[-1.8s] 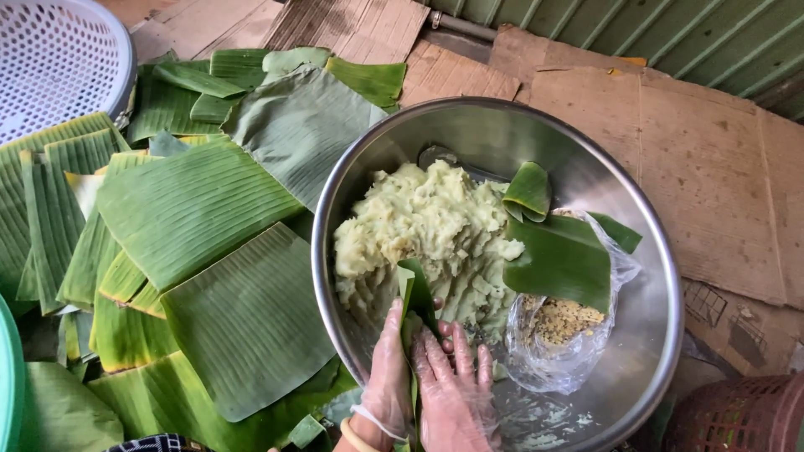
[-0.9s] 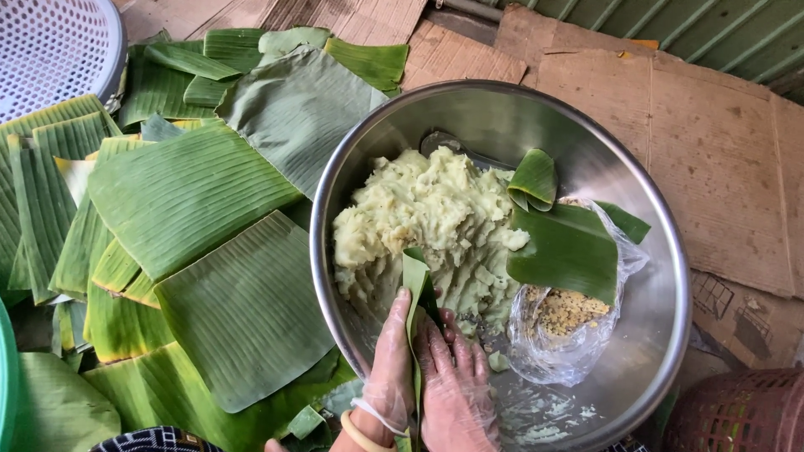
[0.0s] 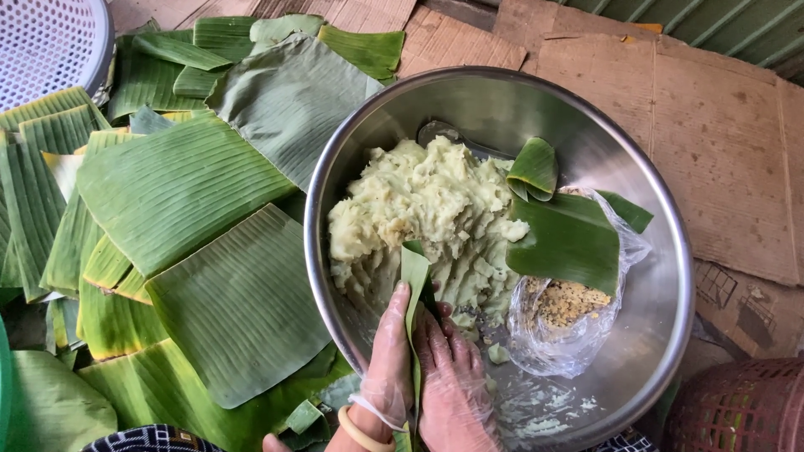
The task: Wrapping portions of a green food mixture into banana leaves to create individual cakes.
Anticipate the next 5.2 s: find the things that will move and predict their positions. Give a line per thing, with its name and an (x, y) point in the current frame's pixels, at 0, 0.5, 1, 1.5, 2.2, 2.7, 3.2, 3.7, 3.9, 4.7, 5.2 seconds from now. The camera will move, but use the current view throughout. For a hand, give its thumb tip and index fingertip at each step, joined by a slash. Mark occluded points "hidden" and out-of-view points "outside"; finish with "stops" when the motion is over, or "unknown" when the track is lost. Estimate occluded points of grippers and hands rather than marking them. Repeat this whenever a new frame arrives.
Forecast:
banana leaf piece with a portion of green dough: (416, 301) (416, 305) (419, 306) (420, 305) (425, 304) (431, 307) (436, 310) (441, 312) stops
left hand: (401, 286)/(436, 287) (404, 288)/(438, 288) (407, 288)/(441, 289) (407, 288)/(441, 289) (418, 294)/(450, 287) (424, 294)/(453, 293) (428, 296)/(453, 298) (435, 299)/(453, 299) stops
right hand: (427, 380)/(412, 316) (416, 378)/(413, 319) (412, 379)/(415, 317) (418, 381)/(416, 317) (420, 368)/(436, 314) stops

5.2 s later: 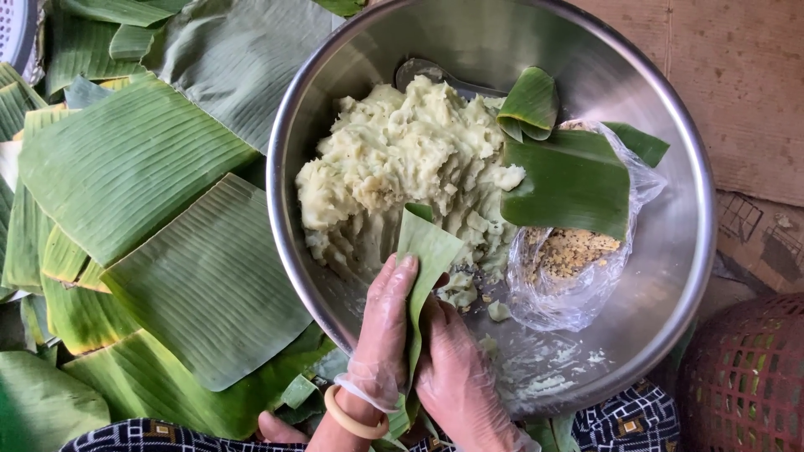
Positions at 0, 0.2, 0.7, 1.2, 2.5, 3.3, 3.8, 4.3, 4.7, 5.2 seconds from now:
left hand: (412, 263)/(434, 258) (413, 262)/(435, 262) (420, 266)/(445, 261) (413, 265)/(452, 253) (394, 258)/(432, 256) (415, 264)/(454, 280) (423, 267)/(453, 269) (422, 267)/(449, 268) (426, 269)/(447, 257) (428, 270)/(446, 259)
right hand: (401, 339)/(407, 284) (411, 347)/(411, 284) (430, 322)/(429, 287) (437, 337)/(459, 278) (447, 337)/(442, 313) (452, 332)/(447, 316) (442, 333)/(434, 324) (443, 336)/(433, 319) stops

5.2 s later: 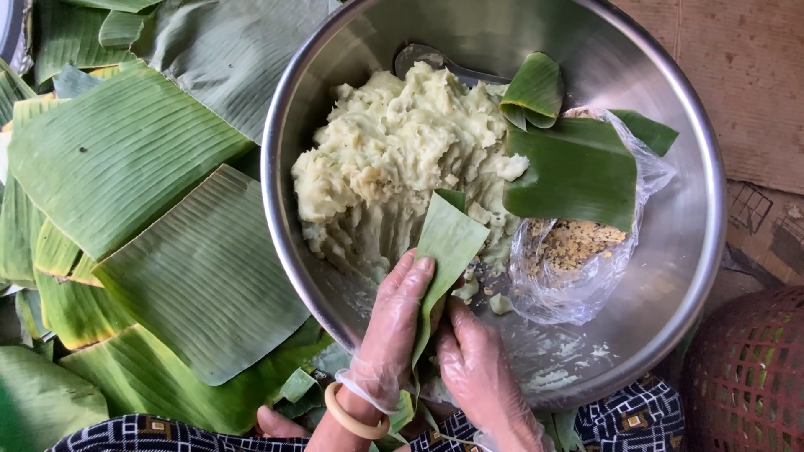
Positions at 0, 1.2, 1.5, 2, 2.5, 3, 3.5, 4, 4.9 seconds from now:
banana leaf piece with a portion of green dough: (441, 276) (441, 276) (441, 276) (443, 276) (442, 277) (436, 284) (437, 304) (425, 311) (404, 278)
left hand: (431, 265)/(449, 253) (431, 266)/(449, 249) (432, 265)/(449, 249) (431, 265)/(449, 249) (433, 265)/(454, 255) (409, 257)/(462, 275) (454, 312)/(464, 254) (359, 254)/(408, 238) (350, 259)/(371, 239)
right hand: (440, 330)/(430, 314) (439, 328)/(430, 315) (438, 328)/(430, 315) (438, 328)/(430, 320) (460, 317)/(458, 276) (499, 315)/(493, 282) (486, 267)/(477, 256) (509, 303)/(507, 255) (552, 264)/(553, 249)

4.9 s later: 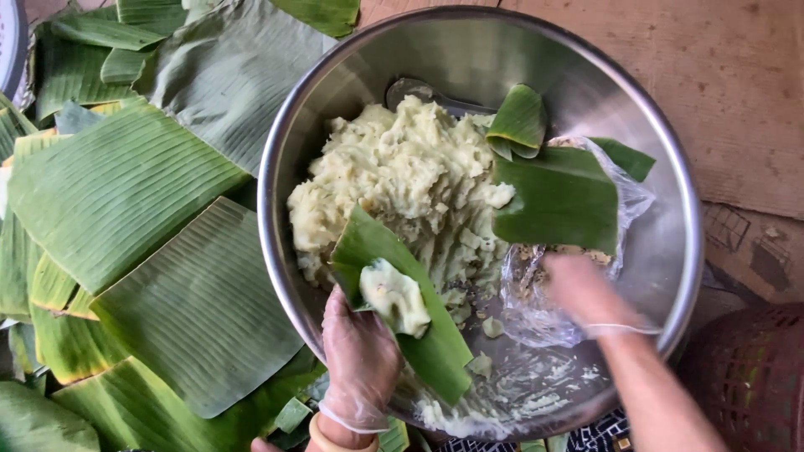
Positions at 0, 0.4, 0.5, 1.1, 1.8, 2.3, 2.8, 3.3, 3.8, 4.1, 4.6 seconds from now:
banana leaf piece with a portion of green dough: (400, 303) (411, 311) (416, 310) (431, 314) (415, 295) (428, 308) (431, 311) (431, 329) (428, 333) (423, 334) (422, 336)
pinch of yellow crumbly filling: hidden hidden hidden (536, 303) (482, 309) (431, 316) (418, 318) (422, 317) (418, 309) (416, 311) hidden
left hand: (347, 285)/(367, 265) (356, 285)/(388, 265) (360, 285)/(390, 263) (375, 283)/(404, 277) (385, 281)/(409, 270) (389, 279)/(410, 259) (393, 282)/(423, 271) (400, 283)/(430, 270) (399, 283)/(426, 274) (399, 283)/(423, 270) (411, 285)/(425, 264)
right hand: (542, 285)/(543, 269) (539, 299)/(537, 282) (529, 299)/(533, 275) (550, 310)/(536, 297) (415, 333)/(403, 323) (444, 332)/(422, 305) (435, 333)/(420, 277) (432, 343)/(433, 312) (430, 323)/(427, 310) (431, 315)/(423, 306) (429, 321)/(418, 293)

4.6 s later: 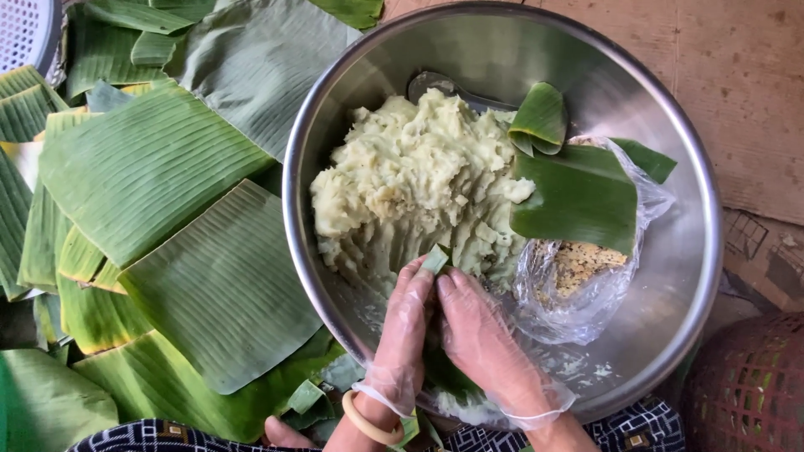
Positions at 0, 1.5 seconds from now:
banana leaf piece with a portion of green dough: (435, 326) (438, 289)
left hand: (427, 275)/(439, 256) (410, 271)/(435, 257)
right hand: (441, 313)/(431, 285) (432, 339)/(426, 295)

